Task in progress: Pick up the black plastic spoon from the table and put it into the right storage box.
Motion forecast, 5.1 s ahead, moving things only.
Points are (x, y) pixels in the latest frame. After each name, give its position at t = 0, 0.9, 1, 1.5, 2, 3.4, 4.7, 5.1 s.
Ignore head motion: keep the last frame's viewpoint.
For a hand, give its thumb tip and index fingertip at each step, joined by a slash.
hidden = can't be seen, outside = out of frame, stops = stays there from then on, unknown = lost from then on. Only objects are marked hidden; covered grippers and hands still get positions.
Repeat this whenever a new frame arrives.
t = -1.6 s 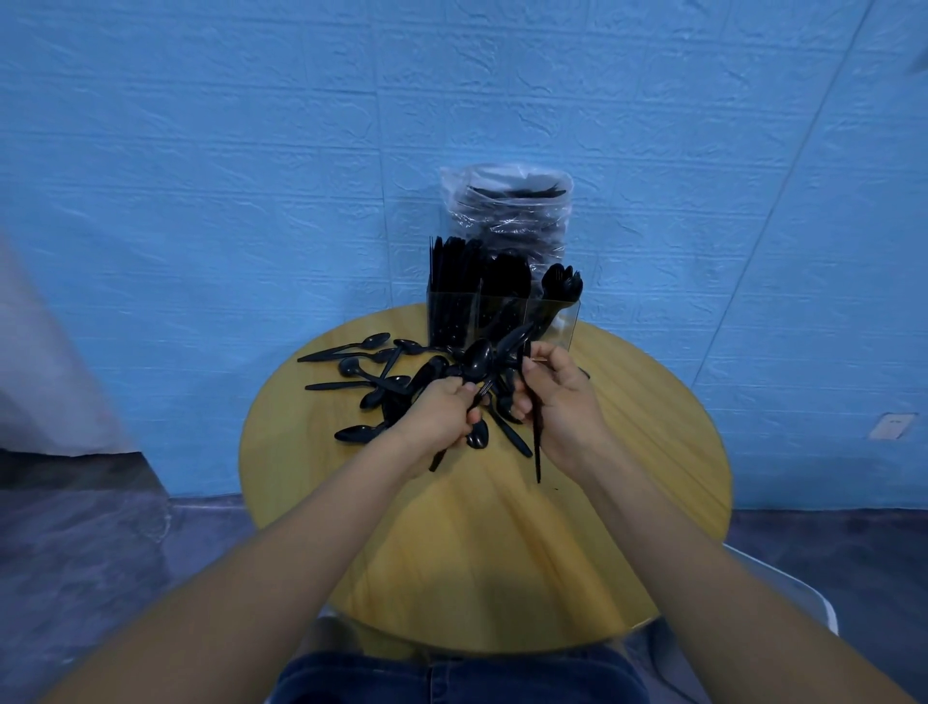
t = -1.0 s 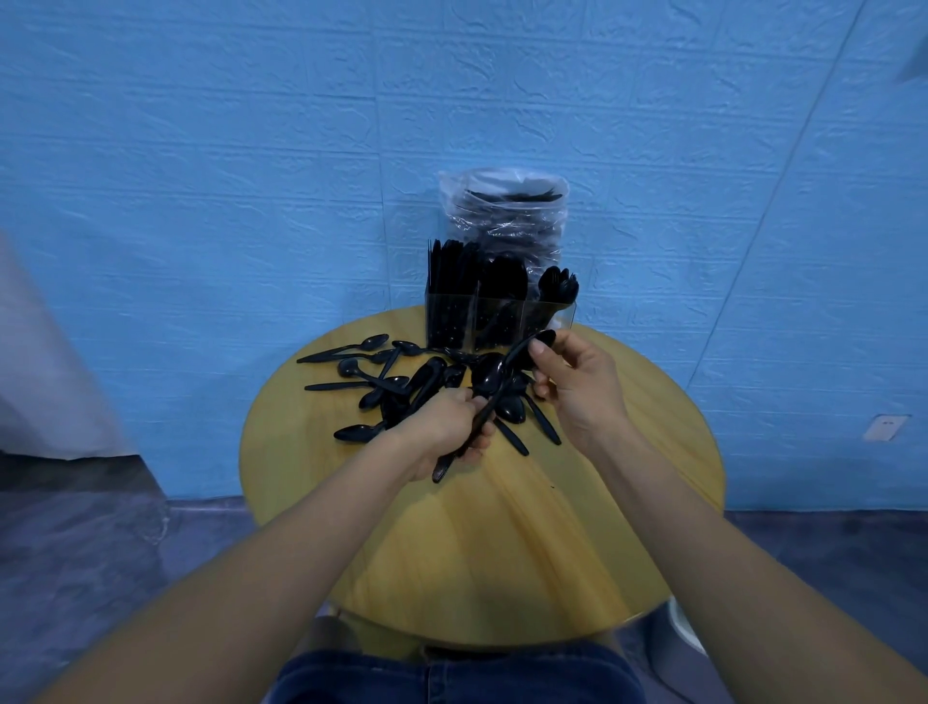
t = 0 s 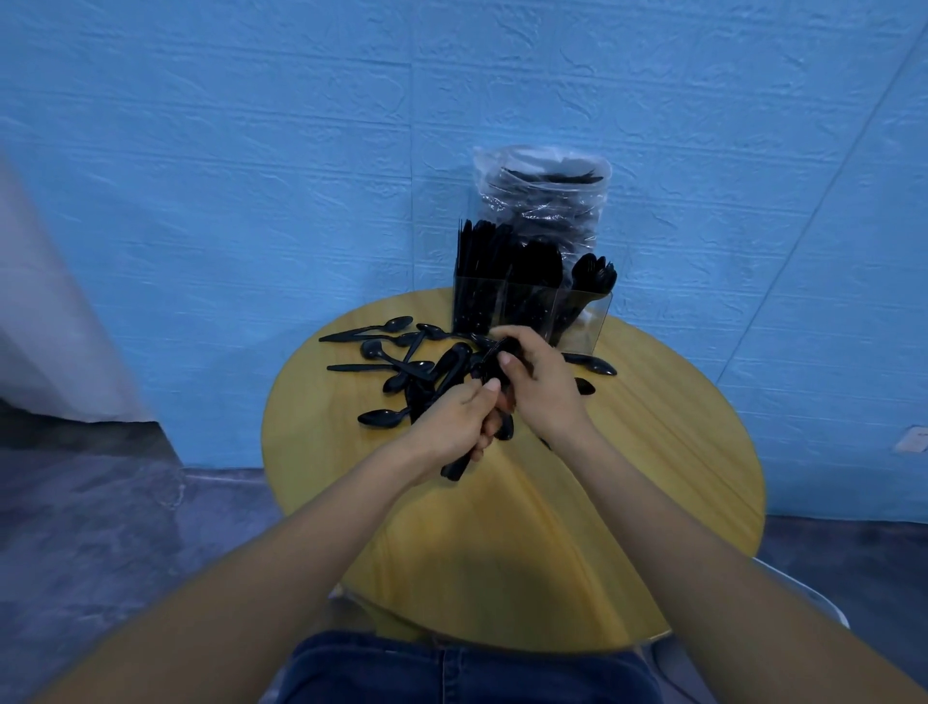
bunch of black plastic spoons: (486, 389) (383, 373) (384, 372) (385, 371) (383, 368) (460, 351) (568, 305) (608, 286)
left hand: (499, 379)/(506, 411) (375, 383)/(388, 407) (376, 383)/(389, 408) (379, 384)/(393, 405) (377, 382)/(389, 403) (460, 351)/(469, 371) (571, 304)/(582, 321) (601, 287)/(596, 310)
right hand: (505, 350)/(489, 332) (414, 420)/(430, 379) (426, 413)/(441, 376) (462, 398)/(463, 399) (492, 358)/(493, 367) (535, 348)/(517, 355) (560, 277)/(570, 285) (595, 261)/(606, 282)

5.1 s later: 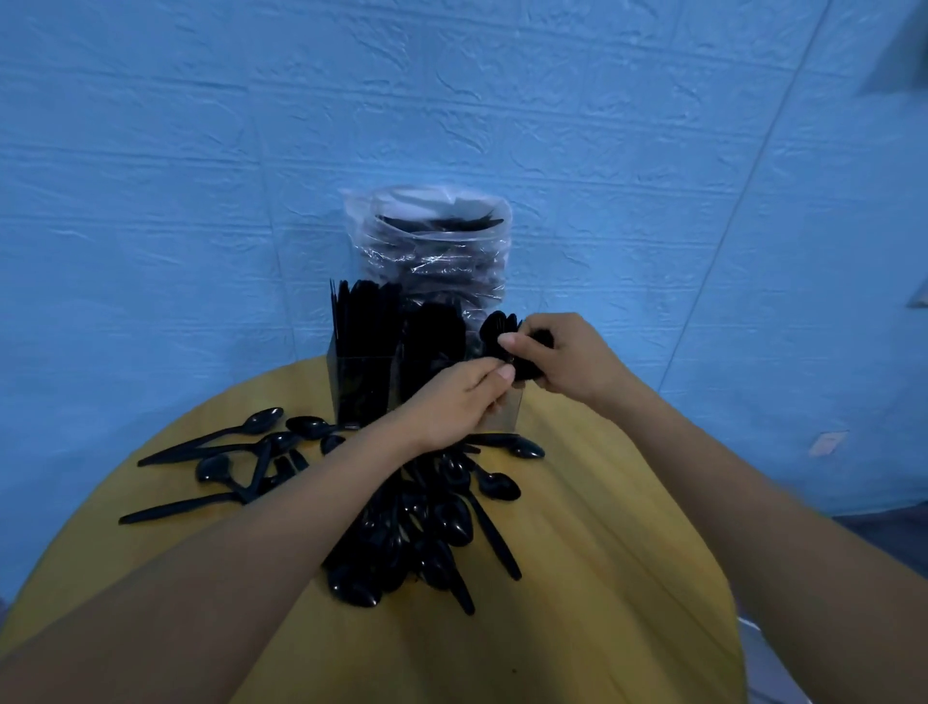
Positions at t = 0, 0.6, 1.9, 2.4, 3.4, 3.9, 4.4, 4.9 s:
bunch of black plastic spoons: (519, 363) (516, 305) (495, 346) (495, 346) hidden hidden hidden hidden
bunch of black plastic spoons: hidden hidden hidden (378, 531) (380, 533) (382, 503) (359, 473) (343, 465)
left hand: (511, 368)/(507, 399) (445, 396)/(470, 362) (433, 443)/(450, 408) (406, 535)/(389, 480) (375, 545)/(385, 502) (374, 515)/(389, 480) (336, 481)/(342, 464) (345, 435)/(328, 423)
right hand: (499, 334)/(517, 359) (513, 262)/(531, 275) (497, 417)/(508, 402) (462, 487)/(463, 454) (498, 483)/(485, 467) (462, 444)/(455, 418) (415, 446)/(388, 437) (338, 526)/(344, 459)

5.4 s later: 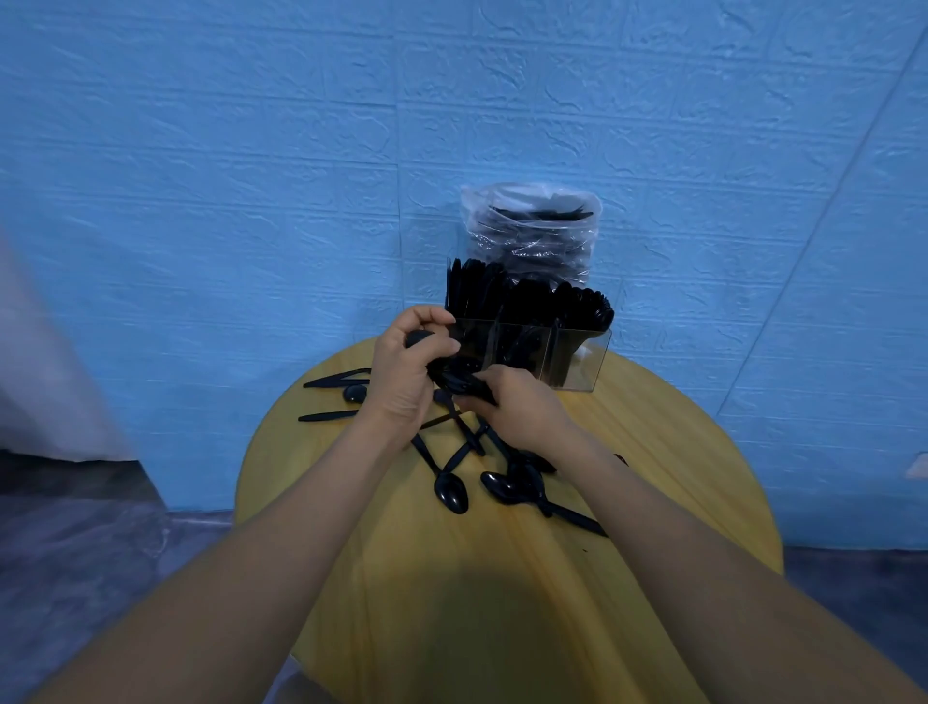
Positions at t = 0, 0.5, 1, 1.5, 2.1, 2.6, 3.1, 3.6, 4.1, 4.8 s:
bunch of black plastic spoons: (452, 372) (462, 354) (443, 363) (428, 384) (467, 437) (473, 455) (484, 463) (482, 457) (477, 456) (477, 447)
left hand: (455, 345)/(453, 322) (470, 378)/(460, 356) (454, 346)/(457, 350) (440, 357)/(446, 353) (503, 392)/(517, 383) (518, 401)/(531, 427) (537, 421)/(537, 456) (526, 416)/(532, 443) (506, 407)/(516, 436) (506, 362)/(527, 386)
right hand: (453, 394)/(459, 401) (457, 391)/(465, 417) (445, 400)/(470, 412) (532, 362)/(521, 348) (520, 383)/(514, 342) (534, 406)/(516, 351) (552, 410)/(536, 400) (544, 419)/(526, 392) (537, 394)/(522, 379) (505, 391)/(488, 375)

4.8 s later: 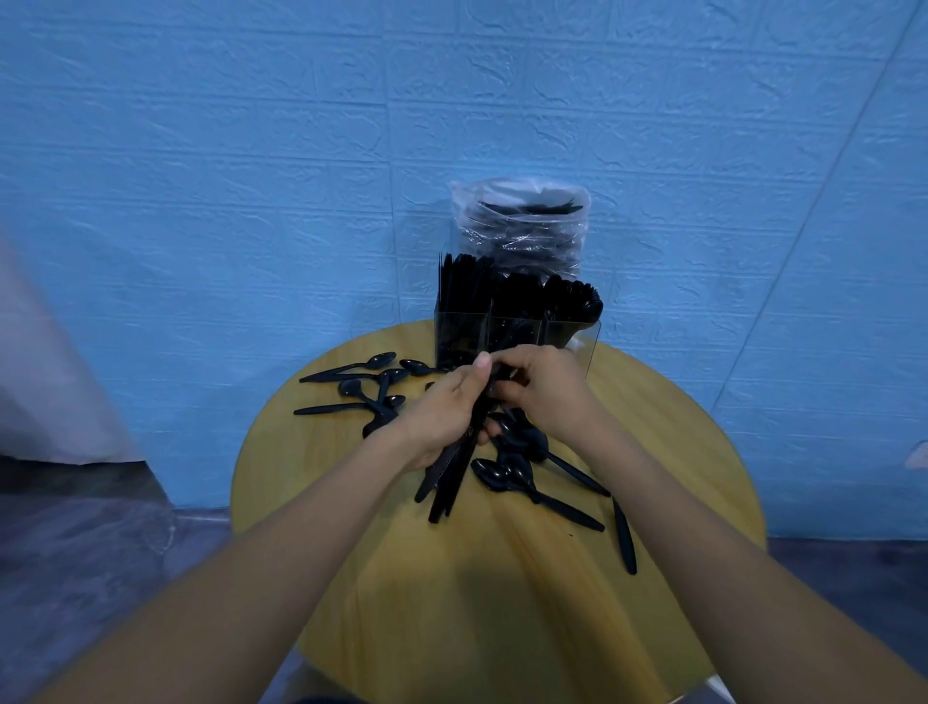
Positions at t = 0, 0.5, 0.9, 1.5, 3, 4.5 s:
bunch of black plastic spoons: (464, 435) (472, 468) (477, 472) (484, 501) (506, 493) (424, 473)
small black plastic spoon: (621, 525) (621, 525) (621, 525) (617, 503) hidden hidden
left hand: (490, 351)/(514, 376) (505, 361)/(545, 409) (505, 420)/(525, 457) (497, 465)/(516, 477) (500, 452)/(518, 452) (433, 445)/(449, 461)
right hand: (492, 380)/(475, 365) (499, 405)/(493, 402) (516, 401)/(504, 395) (587, 462)/(613, 439) (491, 437)/(507, 436) (518, 481)/(552, 440)

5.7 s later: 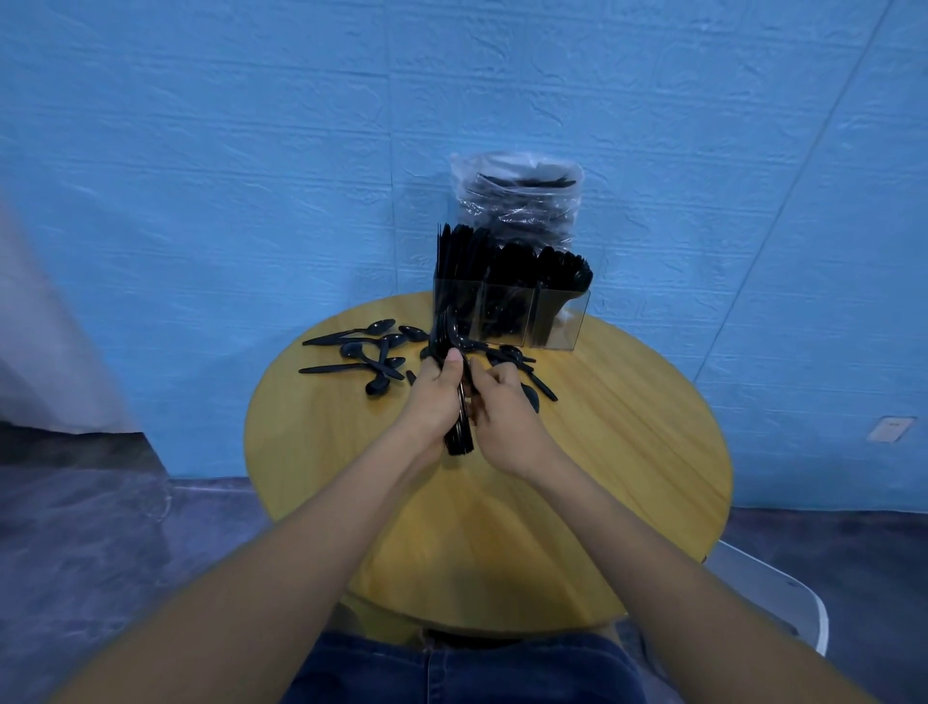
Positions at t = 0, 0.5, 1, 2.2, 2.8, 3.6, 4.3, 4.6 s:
bunch of black plastic spoons: (454, 386) (494, 336) (559, 302) (591, 255) (564, 267) (561, 281) (561, 281) hidden
black plastic spoon: hidden hidden hidden hidden hidden hidden (514, 370) (540, 349)
left hand: (456, 344)/(466, 363) (503, 324)/(509, 338) (575, 321)/(572, 323) (513, 328)/(540, 296) (517, 325)/(542, 295) (483, 360)/(492, 336) (472, 389)/(471, 371) (474, 387)/(472, 371)
right hand: (473, 395)/(462, 351) (522, 283)/(523, 255) (555, 276)/(551, 273) (616, 212)/(624, 223) (568, 234)/(581, 239) (511, 365)/(540, 349) (512, 395)/(528, 396) (530, 378)/(540, 383)

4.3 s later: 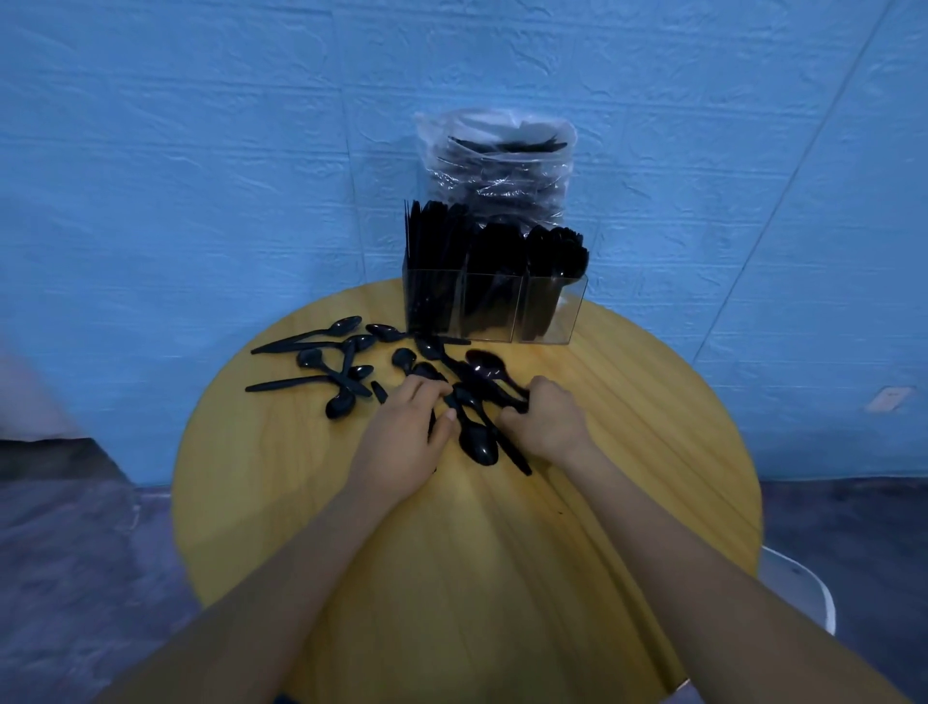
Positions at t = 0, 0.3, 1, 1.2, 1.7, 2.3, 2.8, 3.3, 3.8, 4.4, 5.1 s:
bunch of black plastic spoons: (432, 399) (441, 407) (462, 402) (449, 374) (387, 345) (401, 353) (423, 359) (421, 365) (429, 353) (427, 356) (404, 348)
black plastic spoon: (502, 376) (532, 351) (464, 363) (502, 347) (425, 350) hidden hidden hidden hidden hidden hidden
left hand: (453, 406)/(451, 381) (455, 404)/(453, 382) (430, 411)/(438, 400) (432, 391)/(429, 386) (397, 364)/(410, 361) (407, 365)/(421, 368) (410, 359)/(445, 388) (408, 359)/(449, 403) (423, 371)/(435, 379) (417, 365)/(432, 392) (397, 364)/(412, 395)
right hand: (500, 405)/(520, 405) (522, 386)/(533, 392) (479, 362)/(458, 397) (505, 360)/(486, 372) (423, 360)/(420, 352) (415, 368)/(413, 381) (425, 336)/(425, 340) (419, 335)/(418, 343) (432, 337)/(434, 330) (442, 343)/(445, 336) (468, 418)/(486, 420)

